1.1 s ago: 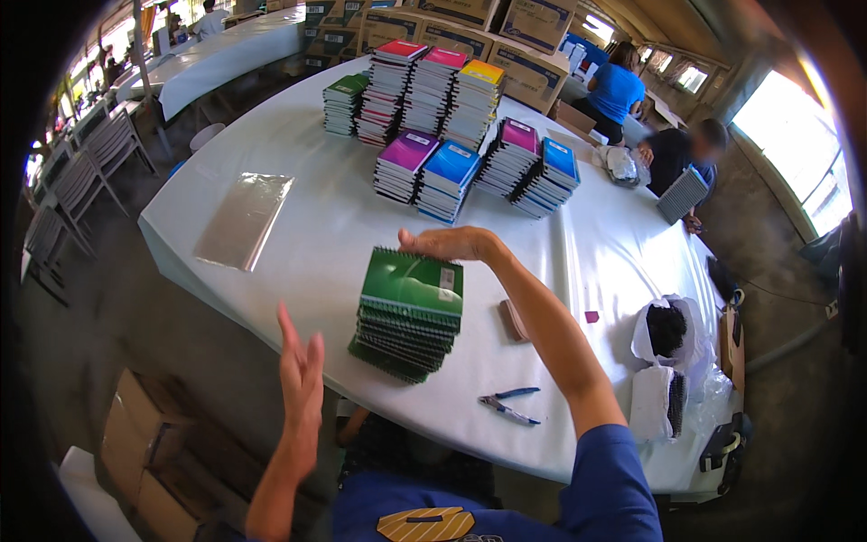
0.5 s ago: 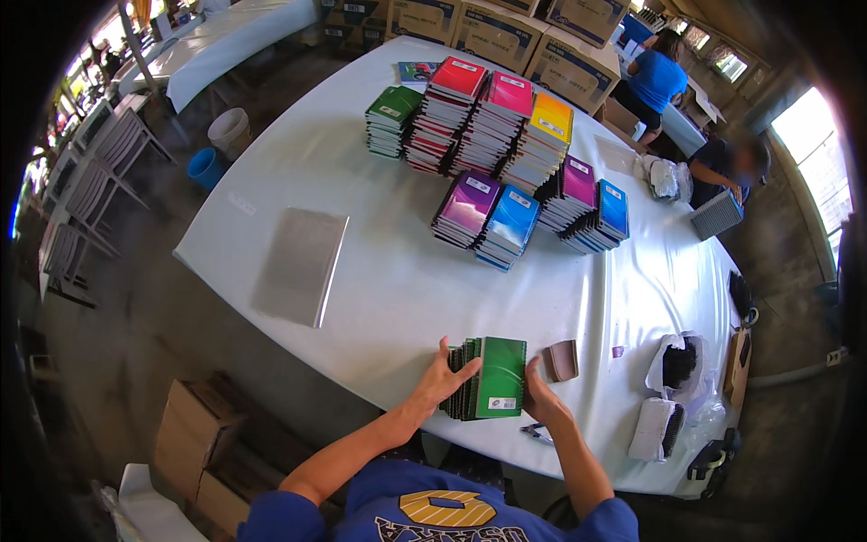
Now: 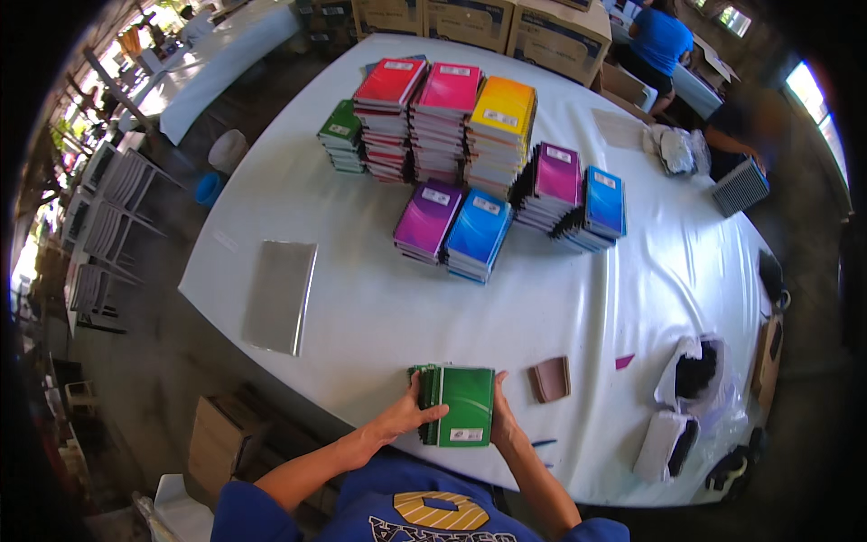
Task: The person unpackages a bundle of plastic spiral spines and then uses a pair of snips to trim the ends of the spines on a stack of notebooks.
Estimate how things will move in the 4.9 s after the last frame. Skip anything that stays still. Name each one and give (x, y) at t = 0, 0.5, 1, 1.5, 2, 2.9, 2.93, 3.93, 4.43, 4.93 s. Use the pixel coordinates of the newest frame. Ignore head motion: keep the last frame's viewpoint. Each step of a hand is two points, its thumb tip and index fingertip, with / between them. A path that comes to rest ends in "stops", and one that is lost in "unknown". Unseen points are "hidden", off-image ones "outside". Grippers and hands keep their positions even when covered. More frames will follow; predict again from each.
stack of green spiral notebooks: (457, 405) (418, 384) (342, 324) (332, 311) (337, 347) (337, 351) (341, 352) (324, 361) (320, 360) (316, 357)
left hand: (447, 406)/(424, 370) (396, 381)/(402, 351) (319, 344)/(312, 268) (308, 342)/(321, 264) (333, 353)/(369, 304) (323, 378)/(331, 372) (329, 371)/(338, 368) (299, 351)/(323, 347) (297, 346)/(322, 348) (291, 341)/(317, 345)
right hand: (506, 369)/(460, 379) (462, 346)/(426, 356) (386, 298)/(350, 290) (378, 302)/(352, 285) (362, 330)/(344, 313) (327, 282)/(352, 309) (329, 285)/(354, 311) (373, 336)/(376, 352) (371, 350)/(375, 363) (368, 352)/(368, 361)

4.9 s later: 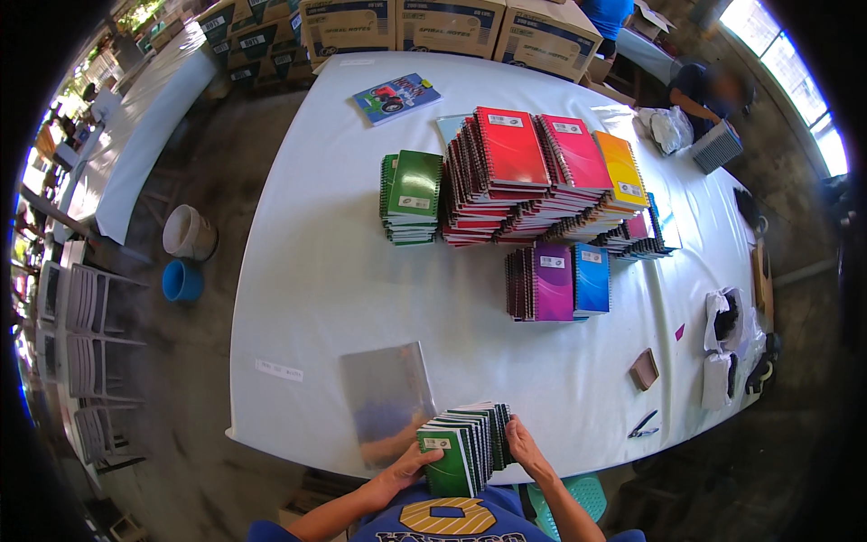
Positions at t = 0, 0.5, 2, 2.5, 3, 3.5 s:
stack of green spiral notebooks: (461, 450) (460, 449) (400, 150) (416, 152) (422, 150) (429, 151)
left hand: (441, 452)/(453, 438) (440, 449)/(454, 435) (396, 118)/(402, 136) (384, 110)/(400, 139) (385, 133)/(409, 136) (396, 95)/(418, 112)
right hand: (507, 421)/(502, 426) (503, 423)/(502, 427) (433, 195)/(442, 186) (499, 198)/(504, 163) (638, 163)/(623, 177) (650, 201)/(649, 187)

